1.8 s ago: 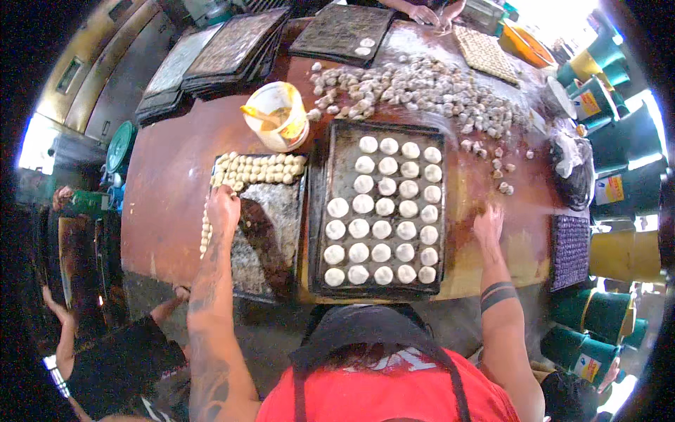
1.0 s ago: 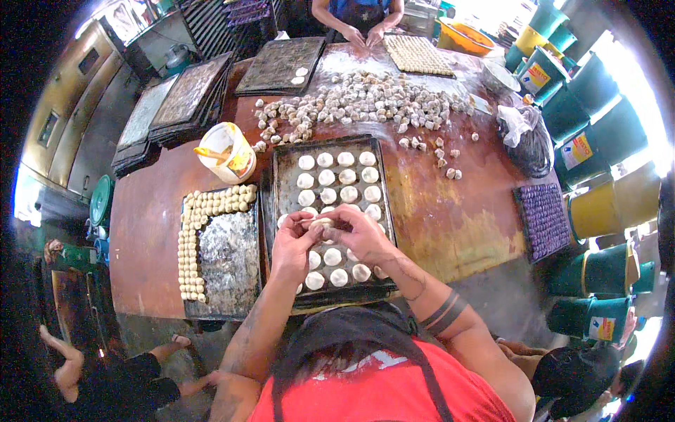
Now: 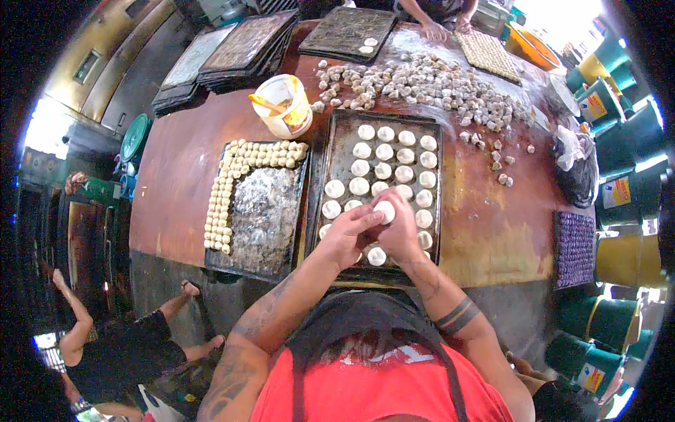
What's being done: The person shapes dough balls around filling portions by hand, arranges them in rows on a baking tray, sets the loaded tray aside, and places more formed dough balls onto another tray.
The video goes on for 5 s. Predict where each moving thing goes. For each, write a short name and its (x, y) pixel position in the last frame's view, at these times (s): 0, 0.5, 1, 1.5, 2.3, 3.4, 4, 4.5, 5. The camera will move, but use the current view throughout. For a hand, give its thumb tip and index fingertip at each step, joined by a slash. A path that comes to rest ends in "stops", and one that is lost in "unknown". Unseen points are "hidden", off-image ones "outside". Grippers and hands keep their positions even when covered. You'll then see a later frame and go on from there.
pale dough ball: (384, 212) (340, 168) stops
pale dough ball: hidden hidden hidden (323, 208) (385, 195) (369, 189) (352, 165) (340, 150) (340, 150)
pale dough ball: hidden hidden hidden hidden hidden hidden hidden (251, 177) (367, 187)
floured brown filling lump: hidden hidden hidden (488, 204) (390, 201) hidden hidden hidden hidden
left hand: (376, 216)/(381, 213) (301, 212)/(288, 189) (228, 186)/(223, 184) (319, 209)/(317, 202) (381, 197)/(380, 188) (363, 191)/(365, 185) (273, 179)/(269, 173) (252, 177)/(251, 172) (370, 189)/(376, 183)
right hand: (368, 223)/(374, 205) (344, 171)/(345, 161) (443, 146)/(447, 133) (488, 202)/(493, 202) (388, 203)/(394, 185) (354, 206)/(366, 180) (337, 176)/(340, 152) (489, 226)/(497, 215) (373, 193)/(370, 180)

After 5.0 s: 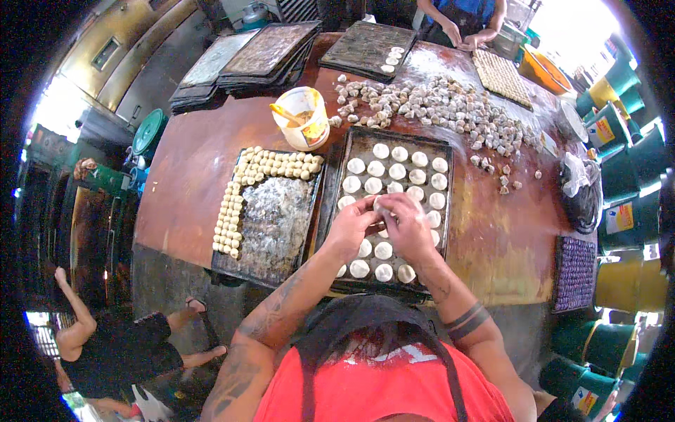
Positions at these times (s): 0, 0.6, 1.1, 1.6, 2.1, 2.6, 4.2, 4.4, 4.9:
dark baking tray with rows of white buns: (390, 209) (390, 209) (390, 209) (390, 209) (390, 209) (389, 208) (191, 153) (180, 151) (180, 151)
pale dough ball: (378, 205) (391, 191) (390, 204) (365, 188) (360, 168) (354, 151) hidden hidden hidden
handful of floured filling lumps: hidden hidden hidden hidden hidden (479, 159) (479, 159) (479, 159) (493, 164)
left hand: (380, 207)/(386, 202) (387, 204)/(384, 196) (393, 205)/(396, 195) (362, 194)/(357, 184) (311, 238)/(307, 231) (329, 280)/(321, 271) (204, 169)/(203, 168) (218, 172)/(212, 168) (338, 259)/(339, 244)
right hand: (383, 211)/(381, 199) (397, 193)/(395, 191) (374, 215)/(378, 192) (364, 184)/(370, 182) (337, 174)/(352, 142) (444, 259)/(448, 256) (440, 273)/(442, 267) (433, 261)/(437, 254) (493, 165)/(506, 164)

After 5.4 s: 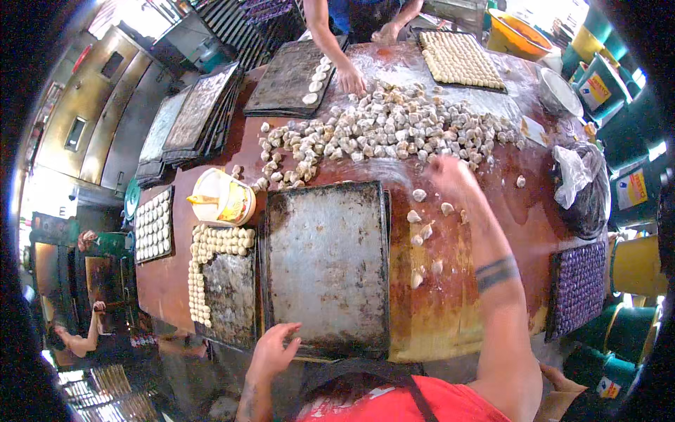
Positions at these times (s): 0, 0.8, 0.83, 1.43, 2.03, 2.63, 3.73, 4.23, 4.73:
pale dough ball: hidden hidden hidden hidden hidden (249, 316) (267, 353) (337, 329) hidden
floured brown filling lump: hidden hidden hidden (475, 203) (487, 295) (271, 307) hidden hidden hidden
left hand: (298, 341)/(297, 325) (311, 329)/(313, 314) (312, 329)/(314, 315) (283, 332)/(282, 319) (210, 292)/(206, 289) (268, 302)/(272, 288) (293, 331)/(298, 307) (345, 330)/(343, 303) (318, 331)/(319, 317)
right hand: (427, 178)/(431, 171) (462, 153)/(470, 144) (461, 154)/(469, 145) (482, 207)/(481, 197) (498, 291)/(490, 281) (273, 311)/(265, 298) (277, 328)/(270, 315) (344, 323)/(356, 301) (365, 354)/(371, 326)

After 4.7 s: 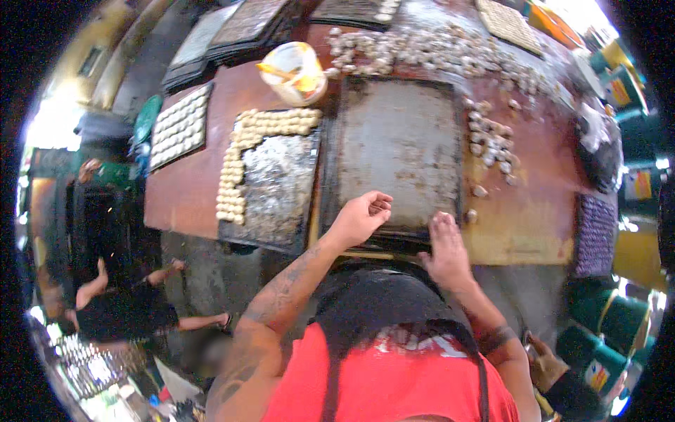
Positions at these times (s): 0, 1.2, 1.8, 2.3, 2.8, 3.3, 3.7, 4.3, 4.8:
pale dough ball: hidden (386, 181) (415, 171) (430, 186) (429, 176) (442, 196) stops
pale dough ball: hidden hidden hidden hidden hidden hidden hidden (388, 174) (418, 161)
floured brown filling lump: (479, 191) (479, 191) (479, 191) (479, 191) (479, 191) (479, 191) (482, 198) (394, 180) (417, 166)
left hand: (388, 215)/(387, 202) (385, 181)/(386, 171) (408, 179)/(404, 159) (428, 181)/(429, 174) (423, 170)/(425, 165) (396, 203)/(391, 181) (243, 188)/(240, 183) (388, 177)/(387, 170) (406, 160)/(408, 156)
right hand: (425, 253)/(436, 219) (394, 191)/(396, 172) (422, 168)/(427, 159) (411, 192)/(418, 174) (428, 188)/(437, 174) (435, 214)/(445, 191) (485, 195)/(487, 185) (398, 181)/(396, 167) (406, 174)/(407, 163)

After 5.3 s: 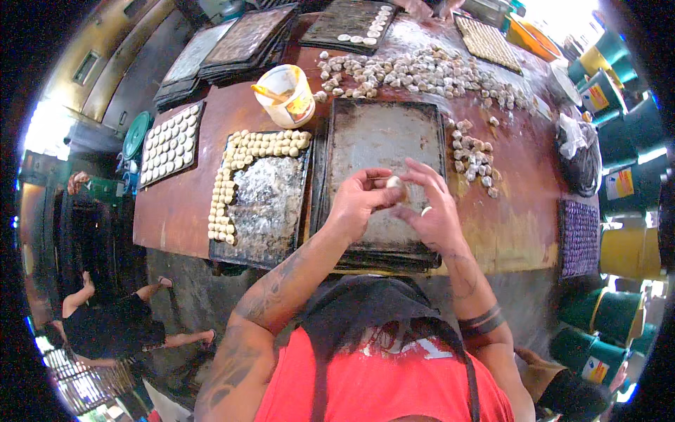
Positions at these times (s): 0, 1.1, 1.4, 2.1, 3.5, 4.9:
pale dough ball: (395, 187) (430, 194) stops
pale dough ball: hidden hidden (232, 194) (364, 179) (422, 199) (429, 174)
left hand: (394, 186)/(393, 175) (369, 228)/(364, 212) (238, 198)/(234, 195) (361, 180)/(361, 172) (415, 200)/(413, 194) (242, 185)/(235, 185)
right hand: (402, 201)/(405, 179) (440, 179)/(441, 173) (460, 172)/(458, 163) (370, 195)/(373, 182) (410, 210)/(415, 198) (439, 195)/(435, 207)

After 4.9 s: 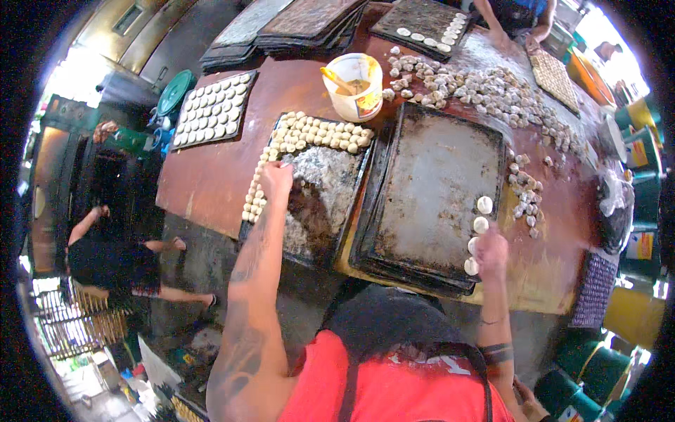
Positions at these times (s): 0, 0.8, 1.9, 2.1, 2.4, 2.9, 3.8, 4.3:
pale dough ball: (285, 166) (458, 205) (475, 221) (492, 200) (491, 195) (488, 187) stops
pale dough ball: hidden hidden hidden hidden hidden hidden (428, 210) (473, 207)
left hand: (286, 168)/(278, 167) (443, 198)/(447, 190) (462, 218)/(458, 207) (467, 233)/(469, 198) (436, 243)/(435, 224) (306, 176)/(305, 169) (421, 208)/(425, 198) (472, 212)/(467, 194)
right hand: (487, 226)/(480, 237) (444, 207)/(444, 199) (466, 229)/(469, 220) (483, 197)/(484, 191) (473, 195)/(486, 175) (524, 191)/(525, 187) (435, 215)/(441, 196) (478, 212)/(481, 199)

